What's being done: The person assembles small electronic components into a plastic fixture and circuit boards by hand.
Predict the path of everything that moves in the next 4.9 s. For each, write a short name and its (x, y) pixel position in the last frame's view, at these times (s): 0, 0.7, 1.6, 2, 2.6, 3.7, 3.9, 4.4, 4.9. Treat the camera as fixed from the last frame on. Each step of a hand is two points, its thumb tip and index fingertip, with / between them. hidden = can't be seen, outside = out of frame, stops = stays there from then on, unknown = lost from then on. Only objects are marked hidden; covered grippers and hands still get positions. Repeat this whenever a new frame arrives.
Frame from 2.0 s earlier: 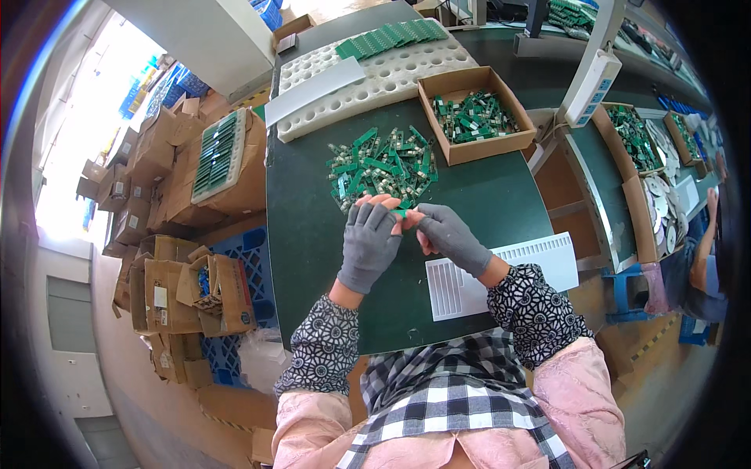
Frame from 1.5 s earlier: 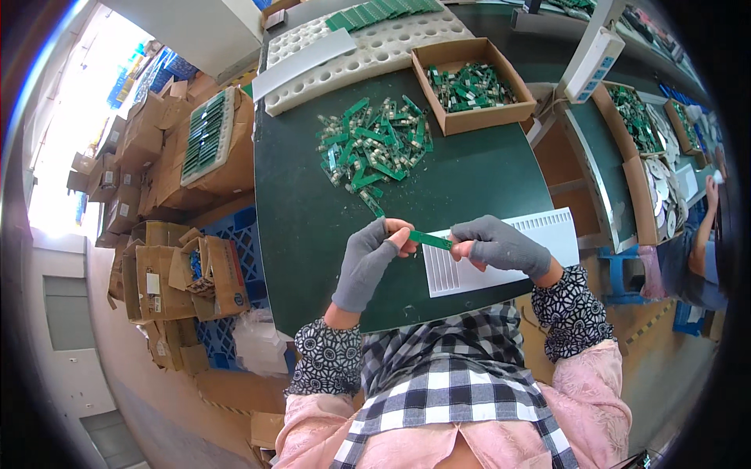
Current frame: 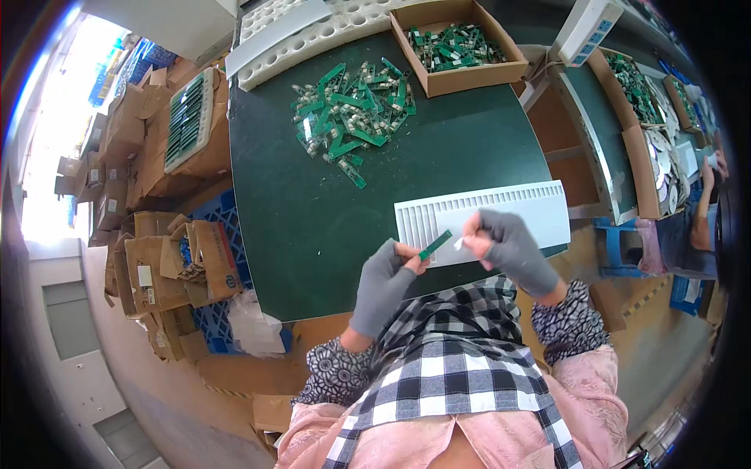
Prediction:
white label sheet: (479, 220) (479, 220) (479, 220) (479, 220) (479, 220) (498, 205) (503, 209) (487, 219) (487, 219)
green circuit board strip: (352, 174) (352, 174) (352, 174) (352, 174) (346, 174) hidden hidden (444, 254) (438, 253)
small white sticker: (459, 244) (435, 247) (439, 246) hidden hidden hidden hidden hidden hidden
small white sticker: hidden hidden hidden hidden hidden hidden hidden (460, 245) (440, 251)
left hand: (420, 259)/(421, 257) (417, 258)/(418, 256) (418, 253)/(421, 251) (365, 188)/(347, 179) (353, 180)/(340, 170) (441, 289)/(444, 278) (441, 289)/(444, 277) (427, 268)/(427, 266) (424, 262)/(425, 266)
right hand: (465, 244)/(465, 245) (441, 252)/(447, 248) (450, 230)/(454, 225) (471, 89)/(479, 76) (407, 207)/(407, 187) (456, 247)/(454, 237) (452, 245)/(451, 238) (466, 246)/(466, 248) (447, 255)/(450, 252)

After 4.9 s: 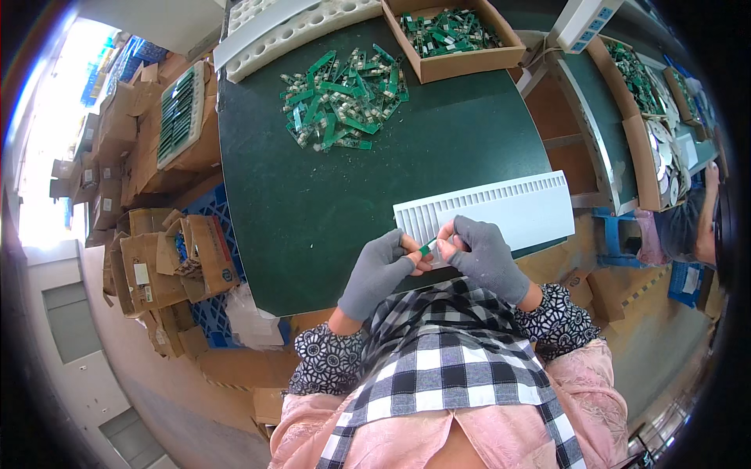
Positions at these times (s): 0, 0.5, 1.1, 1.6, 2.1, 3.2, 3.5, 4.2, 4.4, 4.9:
green circuit board strip: (431, 245) (429, 246) (447, 204) hidden hidden hidden hidden hidden hidden hidden
green circuit board strip: (356, 143) (356, 143) (356, 143) (355, 145) (412, 218) (447, 270) (427, 245) (423, 245) (423, 241) (430, 236)
small white sticker: (433, 243) (433, 244) (449, 204) hidden hidden hidden hidden hidden hidden hidden
small white sticker: hidden hidden hidden hidden hidden hidden (441, 248) (428, 243) (428, 240) (435, 233)
left hand: (417, 254)/(418, 258) (417, 254)/(418, 258) (405, 234)/(408, 231) (356, 161)/(355, 146) (398, 223)/(405, 210) (436, 280)/(435, 272) (407, 252)/(412, 256) (409, 251)/(414, 255) (410, 251)/(414, 254) (420, 257)/(419, 246)
right hand: (441, 246)/(444, 243) (442, 247)/(444, 243) (464, 189)/(461, 195) (444, 143)/(444, 128) (429, 221)/(437, 217) (455, 254)/(457, 250) (452, 244)/(453, 246) (437, 245)/(443, 243) (436, 243)/(442, 243) (453, 218)/(455, 218)

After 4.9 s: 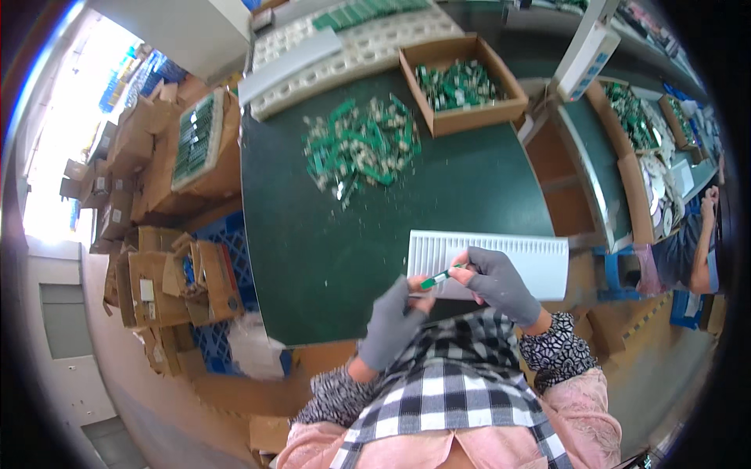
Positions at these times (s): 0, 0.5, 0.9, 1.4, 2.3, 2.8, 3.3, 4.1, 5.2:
white label sheet: (495, 250) (449, 288) (434, 304) (434, 304) (460, 288) (465, 271) (458, 277) (489, 255) (489, 255)
green circuit board strip: hidden hidden (393, 188) (408, 235) (416, 257) (411, 248) (407, 242) (420, 261) (421, 274)
small white sticker: hidden hidden hidden hidden hidden hidden hidden (439, 259) (424, 271)
left hand: (427, 298)/(427, 288) (400, 309)/(399, 296) (385, 279)/(387, 269) (403, 245)/(406, 235) (404, 274)/(407, 276) (397, 271)/(406, 271) (398, 263)/(406, 260) (403, 273)/(409, 272) (411, 282)/(414, 282)
right hand: (459, 263)/(460, 263) (394, 178)/(399, 159) (411, 198)/(405, 185) (420, 240)/(407, 218) (478, 300)/(473, 277) (492, 271)/(480, 267) (431, 256)/(429, 251) (443, 262)/(444, 260) (429, 275)/(435, 269)

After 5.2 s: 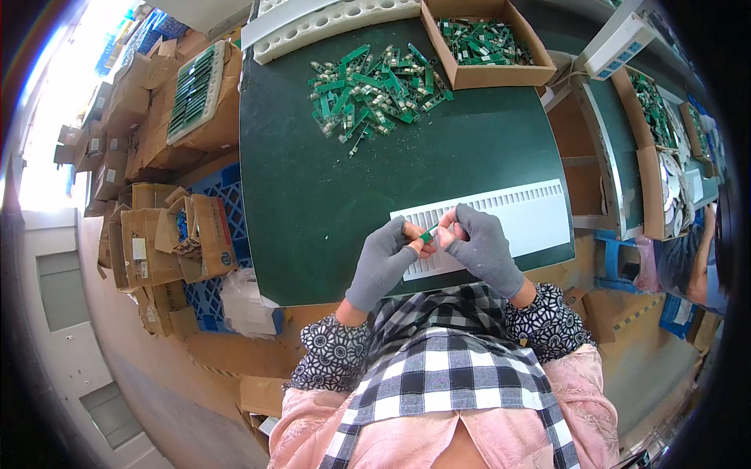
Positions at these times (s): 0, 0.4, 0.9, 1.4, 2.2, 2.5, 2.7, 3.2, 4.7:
white label sheet: (505, 224) (505, 224) (505, 224) (505, 224) (505, 224) (461, 255) (467, 261) (500, 266) (500, 266)
green circuit board strip: (358, 141) (358, 141) (346, 147) (423, 203) (418, 192) (417, 192) (411, 189) (432, 219) hidden
left hand: (419, 242)/(422, 242) (419, 239)/(422, 239) (350, 157)/(342, 151) (401, 206)/(413, 208) (399, 215)/(409, 214) (403, 212)/(412, 212) (400, 211)/(408, 213) (419, 230)/(424, 231) (376, 141)/(386, 123)
right hand: (439, 236)/(446, 230) (449, 220)/(453, 214) (464, 128)/(466, 117) (438, 197)/(428, 180) (450, 225)/(451, 215) (436, 228)/(434, 220) (438, 231)/(435, 223) (447, 224)/(449, 222) (508, 75)/(511, 69)

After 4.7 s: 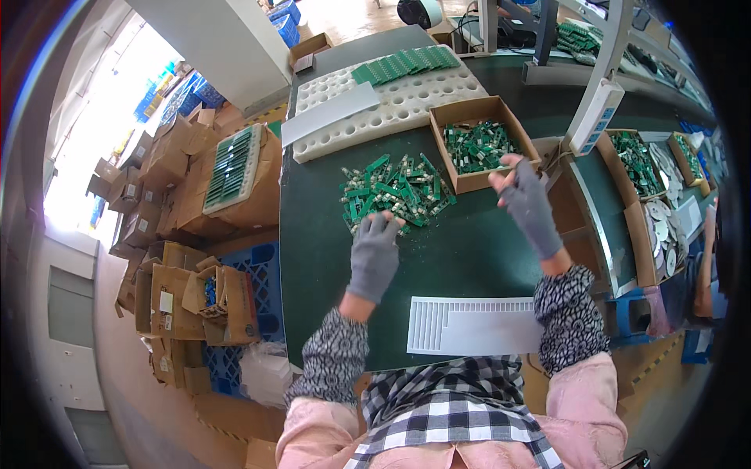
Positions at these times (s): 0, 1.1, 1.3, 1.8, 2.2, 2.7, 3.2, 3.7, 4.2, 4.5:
white label sheet: (483, 326) (483, 326) (483, 326) (457, 330) (467, 334) stops
green circuit board strip: (397, 223) (420, 266) (437, 283) (436, 281) (436, 280) (440, 300) (439, 304) (440, 299) hidden hidden
green circuit board strip: hidden (386, 245) (386, 245) (386, 245) (386, 245) (386, 245) (386, 245) (386, 245) (386, 247) (397, 256)
small white sticker: hidden hidden hidden hidden (451, 319) (444, 303) (442, 302) (441, 299) hidden hidden
left hand: (394, 241)/(402, 227) (407, 283)/(413, 283) (418, 297)/(424, 297) (422, 296)/(428, 297) (424, 297)/(427, 299) (428, 310)/(430, 311) (429, 310)/(431, 310) (428, 308)/(432, 308) (379, 252)/(378, 240) (387, 266)/(385, 260)
right hand: (495, 180)/(499, 173) (454, 299)/(455, 295) (466, 321)/(466, 314) (449, 310)/(448, 304) (455, 321)/(458, 319) (449, 305)/(453, 302) (448, 303)/(453, 300) (451, 294)/(455, 293) (476, 218)/(480, 205) (436, 267)/(436, 261)

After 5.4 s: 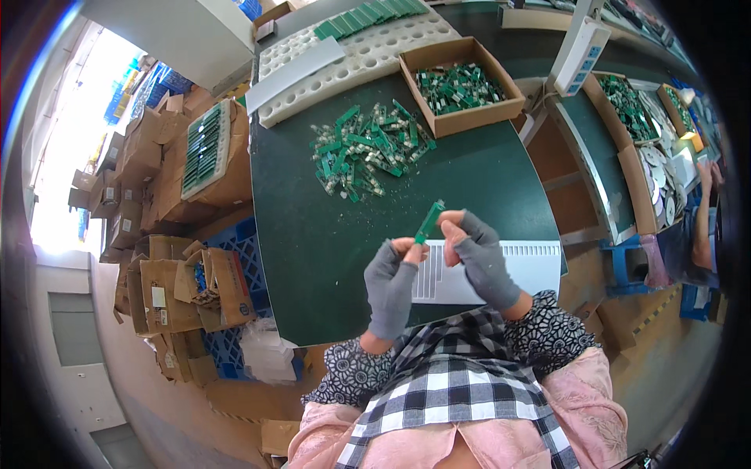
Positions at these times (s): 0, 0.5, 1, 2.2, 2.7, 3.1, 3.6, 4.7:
white label sheet: (464, 279) (490, 250) (475, 295) (475, 295) (475, 282) (456, 274) stops
green circuit board strip: (429, 222) (421, 230) (435, 243) (437, 249) (462, 118) hidden hidden hidden
green circuit board strip: hidden hidden hidden hidden hidden (368, 182) (417, 254) (419, 243)
small white sticker: hidden hidden (444, 259) (437, 251) (463, 119) hidden hidden hidden
left hand: (412, 250)/(419, 247) (412, 252)/(418, 250) (419, 260)/(421, 259) (425, 267)/(427, 268) (433, 304)/(428, 284) (429, 294)/(422, 277) (395, 261)/(399, 257) (406, 260)/(411, 258)
right hand: (448, 227)/(438, 229) (447, 283)/(449, 281) (450, 262)/(451, 263) (446, 253)/(449, 245) (474, 123)/(471, 127) (375, 200)/(386, 190) (436, 251)/(439, 255) (440, 286)/(440, 281)

